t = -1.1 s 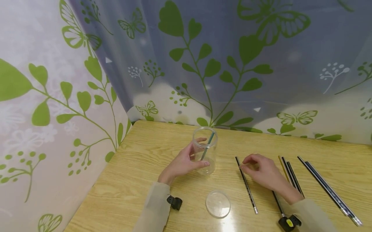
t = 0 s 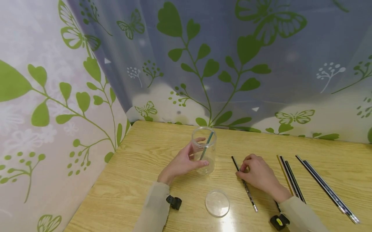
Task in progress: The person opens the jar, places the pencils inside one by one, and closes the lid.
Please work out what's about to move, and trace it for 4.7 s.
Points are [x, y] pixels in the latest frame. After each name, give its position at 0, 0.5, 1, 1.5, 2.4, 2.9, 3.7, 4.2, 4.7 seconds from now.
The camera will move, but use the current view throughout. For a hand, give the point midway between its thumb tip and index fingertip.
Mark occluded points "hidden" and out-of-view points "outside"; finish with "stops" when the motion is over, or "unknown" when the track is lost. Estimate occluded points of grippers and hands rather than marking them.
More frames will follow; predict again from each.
black pencil with white lettering: [244, 184] [249, 181] [249, 174] [252, 171] [261, 149] [262, 140] [260, 124] [258, 116] [252, 112]
right hand: [237, 172] [237, 171] [238, 164] [243, 156] [258, 136] [261, 129] [262, 114] [261, 108] [257, 103]

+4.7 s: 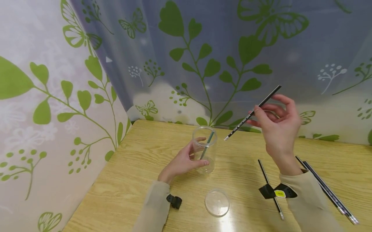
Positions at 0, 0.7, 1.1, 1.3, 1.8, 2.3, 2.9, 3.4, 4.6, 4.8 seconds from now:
black pencil with white lettering: [253, 113] [244, 111] [235, 115] [231, 117] [223, 124] [219, 128] [212, 138] [210, 142] [207, 148] [207, 148]
right hand: [258, 104] [251, 102] [241, 105] [237, 108] [229, 114] [226, 113] [218, 121] [216, 125] [221, 129] [226, 132]

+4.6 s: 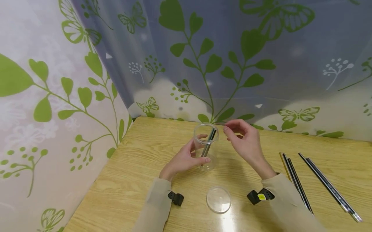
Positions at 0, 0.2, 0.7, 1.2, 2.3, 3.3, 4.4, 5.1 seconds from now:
black pencil with silver stripe: [273, 186] [273, 186] [273, 186] [273, 186] [273, 186] [270, 185] [271, 172] [276, 152]
right hand: [223, 126] [228, 129] [245, 133] [257, 140] [260, 164] [258, 168] [262, 154] [274, 135]

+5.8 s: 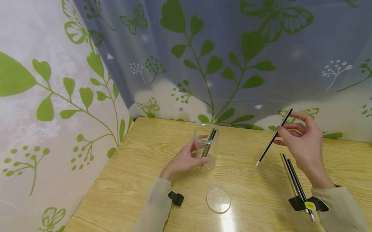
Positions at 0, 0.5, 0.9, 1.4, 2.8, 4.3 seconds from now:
black pencil with silver stripe: [274, 137] [271, 128] [268, 123] [266, 120] [250, 112] [216, 127]
right hand: [277, 121] [277, 113] [277, 107] [277, 105] [264, 99] [225, 113]

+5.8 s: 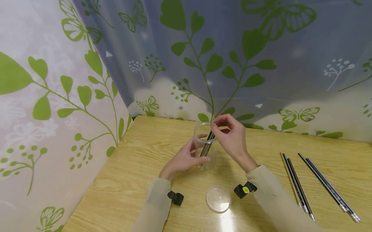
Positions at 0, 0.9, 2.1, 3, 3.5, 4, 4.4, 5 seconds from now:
right hand: [212, 123] [213, 124] [214, 123] [239, 131] [250, 138] [263, 145] [280, 152] [298, 162]

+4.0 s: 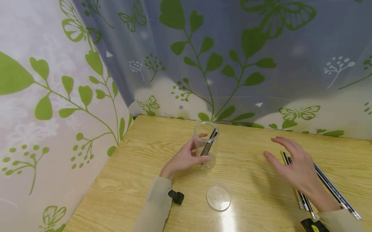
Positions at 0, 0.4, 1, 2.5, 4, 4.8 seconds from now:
dark striped pencil: [324, 182] [324, 182] [324, 182] [321, 183] [323, 169] [317, 151]
right hand: [264, 144] [280, 150] [298, 161] [307, 174] [314, 158] [310, 145]

